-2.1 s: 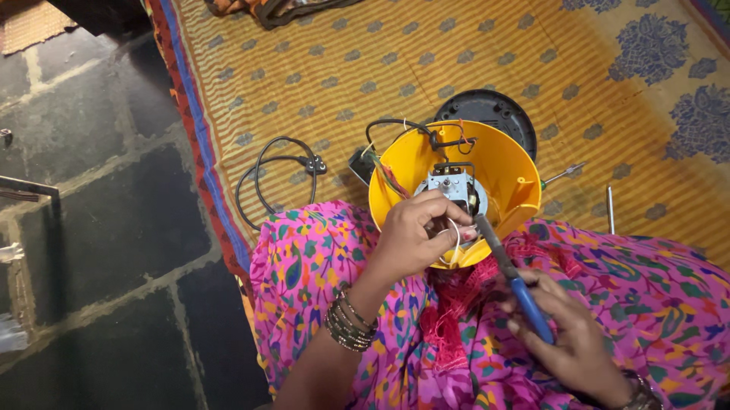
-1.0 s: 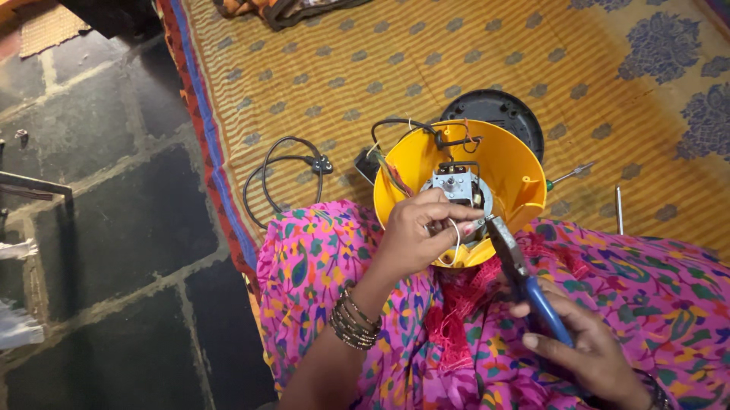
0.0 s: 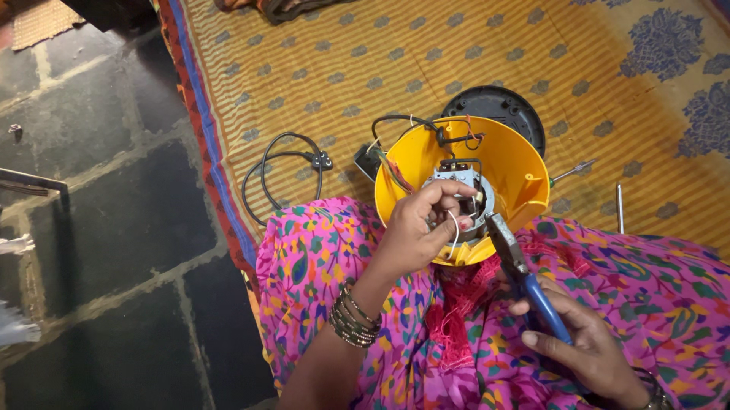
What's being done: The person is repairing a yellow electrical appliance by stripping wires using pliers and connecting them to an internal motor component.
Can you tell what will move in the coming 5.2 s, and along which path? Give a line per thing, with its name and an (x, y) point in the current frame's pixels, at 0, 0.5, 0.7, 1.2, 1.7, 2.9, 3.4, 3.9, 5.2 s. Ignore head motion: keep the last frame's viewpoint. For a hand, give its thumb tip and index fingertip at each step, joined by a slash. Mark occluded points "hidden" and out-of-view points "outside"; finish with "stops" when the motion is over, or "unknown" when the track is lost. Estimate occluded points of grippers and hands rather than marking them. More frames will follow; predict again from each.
blue-handled pliers: (526, 279) (520, 276) (515, 272) (519, 271) (521, 276) (516, 272) (533, 265) (600, 220) (572, 208)
white wire: (455, 227) (459, 229) (461, 229) (463, 230) (458, 229) (462, 230) (459, 231) (453, 226) (421, 222)
left hand: (463, 222)/(471, 196) (469, 225)/(474, 214) (471, 224)/(470, 215) (469, 223)/(470, 214) (468, 224)/(474, 216) (467, 227)/(472, 209) (462, 221)/(478, 208) (465, 223)/(471, 203) (432, 208)/(434, 202)
right hand: (526, 336)/(516, 310) (521, 337)/(509, 304) (515, 332)/(505, 301) (517, 323)/(509, 302) (521, 328)/(512, 305) (512, 327)/(503, 298) (519, 319)/(515, 298) (581, 251)/(578, 225) (497, 231)/(492, 207)

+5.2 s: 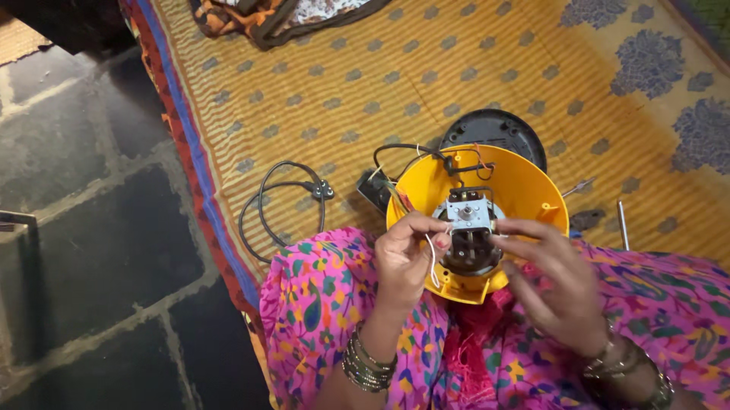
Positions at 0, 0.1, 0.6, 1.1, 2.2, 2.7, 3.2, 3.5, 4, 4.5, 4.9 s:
blue-handled pliers: (579, 224) (579, 224) (579, 224) (579, 224) (579, 224) (579, 224) (580, 231) (582, 233) (645, 240) (576, 357) (525, 330)
yellow appliance housing with motor: (477, 221) (480, 223) (483, 222) (478, 224) (470, 223) (462, 225) (464, 225) (464, 230) (467, 227) stops
white wire: (432, 251) (430, 252) (435, 253) (456, 234) (423, 230) (420, 232) (433, 235) (438, 238) (438, 237) (438, 245) (442, 247)
left hand: (443, 236)/(445, 229) (441, 238)/(443, 230) (452, 244)/(454, 238) (467, 216)/(465, 209) (431, 205)/(427, 200) (426, 210)/(427, 202) (442, 225)/(438, 201) (443, 221)/(440, 210) (440, 219)/(435, 211) (443, 225)/(442, 217) (448, 229)/(445, 223)
right hand: (513, 260)/(508, 236) (484, 256)/(475, 227) (467, 232)/(463, 210) (481, 222)/(486, 211) (623, 203)/(633, 196) (526, 226)/(527, 222) (509, 214)/(553, 218) (515, 215)/(566, 228) (608, 241)/(620, 218) (604, 408)/(542, 317) (558, 383)/(515, 316)

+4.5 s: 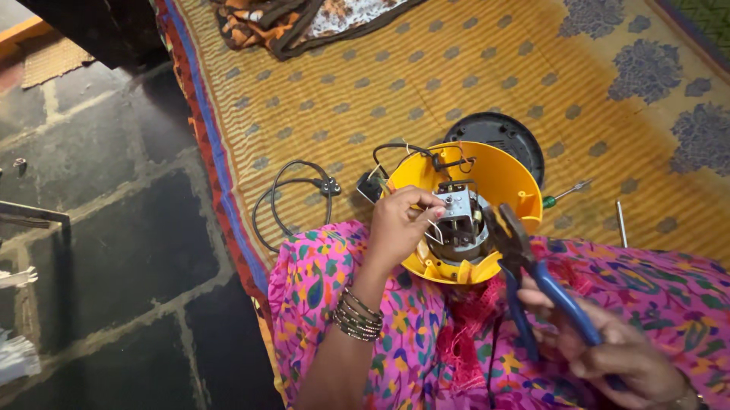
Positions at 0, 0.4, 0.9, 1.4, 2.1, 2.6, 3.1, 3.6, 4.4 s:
blue-handled pliers: (536, 285) (500, 275) (488, 261) (485, 261) (496, 270) (510, 272) (524, 274) (544, 288) (539, 291)
yellow appliance housing with motor: (463, 212) (464, 212) (465, 211) (463, 210) (467, 210) (471, 213) (472, 214) (481, 218) (465, 219)
white wire: (436, 229) (439, 230) (441, 229) (439, 228) (450, 235) (455, 241) (458, 243) (471, 248) (456, 249)
left hand: (440, 210)/(440, 204) (444, 213)/(442, 208) (445, 212)/(443, 208) (444, 210)/(439, 208) (452, 220)/(448, 215) (456, 224)/(452, 219) (456, 228)/(453, 223) (469, 232)/(466, 229) (457, 229)/(451, 228)
right hand: (587, 370)/(531, 293) (547, 354)/(509, 296) (530, 345)/(499, 288) (515, 332)/(496, 291) (525, 339)/(506, 304) (547, 350)/(532, 310) (574, 342)/(554, 300) (599, 366)/(578, 331) (592, 378)/(563, 334)

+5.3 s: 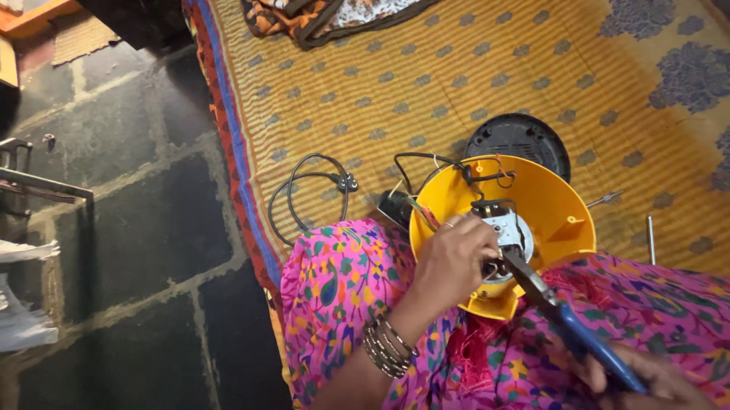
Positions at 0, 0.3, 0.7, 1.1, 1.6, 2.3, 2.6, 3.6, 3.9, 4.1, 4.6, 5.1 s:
blue-handled pliers: (562, 319) (592, 327) (597, 342) (679, 364) (591, 328) (560, 319) (635, 350) (537, 303) (537, 303) (537, 303) (537, 303) hidden
yellow appliance housing with motor: (502, 233) (513, 241) (521, 246) (487, 230) (496, 237) (499, 239) (489, 238) (487, 237) (490, 238) (494, 239) stops
white wire: (492, 268) (502, 280) (489, 269) (478, 260) (490, 273) (480, 273) (477, 273) (474, 265) (472, 266) (473, 264) (459, 257) (462, 259)
left hand: (488, 249)/(488, 246) (499, 264)/(505, 263) (498, 274)/(512, 270) (465, 246)/(476, 243) (487, 251)/(486, 253) (485, 259)/(487, 259) (475, 255)/(481, 256) (476, 246)/(474, 237) (474, 240)/(472, 234) (474, 238)/(471, 234) (452, 227)/(446, 214) (454, 229)/(457, 220)
right hand: (616, 401)/(606, 378) (635, 380)/(615, 374) (632, 401)/(605, 392) outside/(625, 401) outside/(613, 379) outside/(601, 390) outside/(642, 403) (572, 302)/(585, 265) (539, 294)/(522, 270) (504, 276)/(485, 249) (481, 246)/(474, 235) (475, 231)/(480, 222)

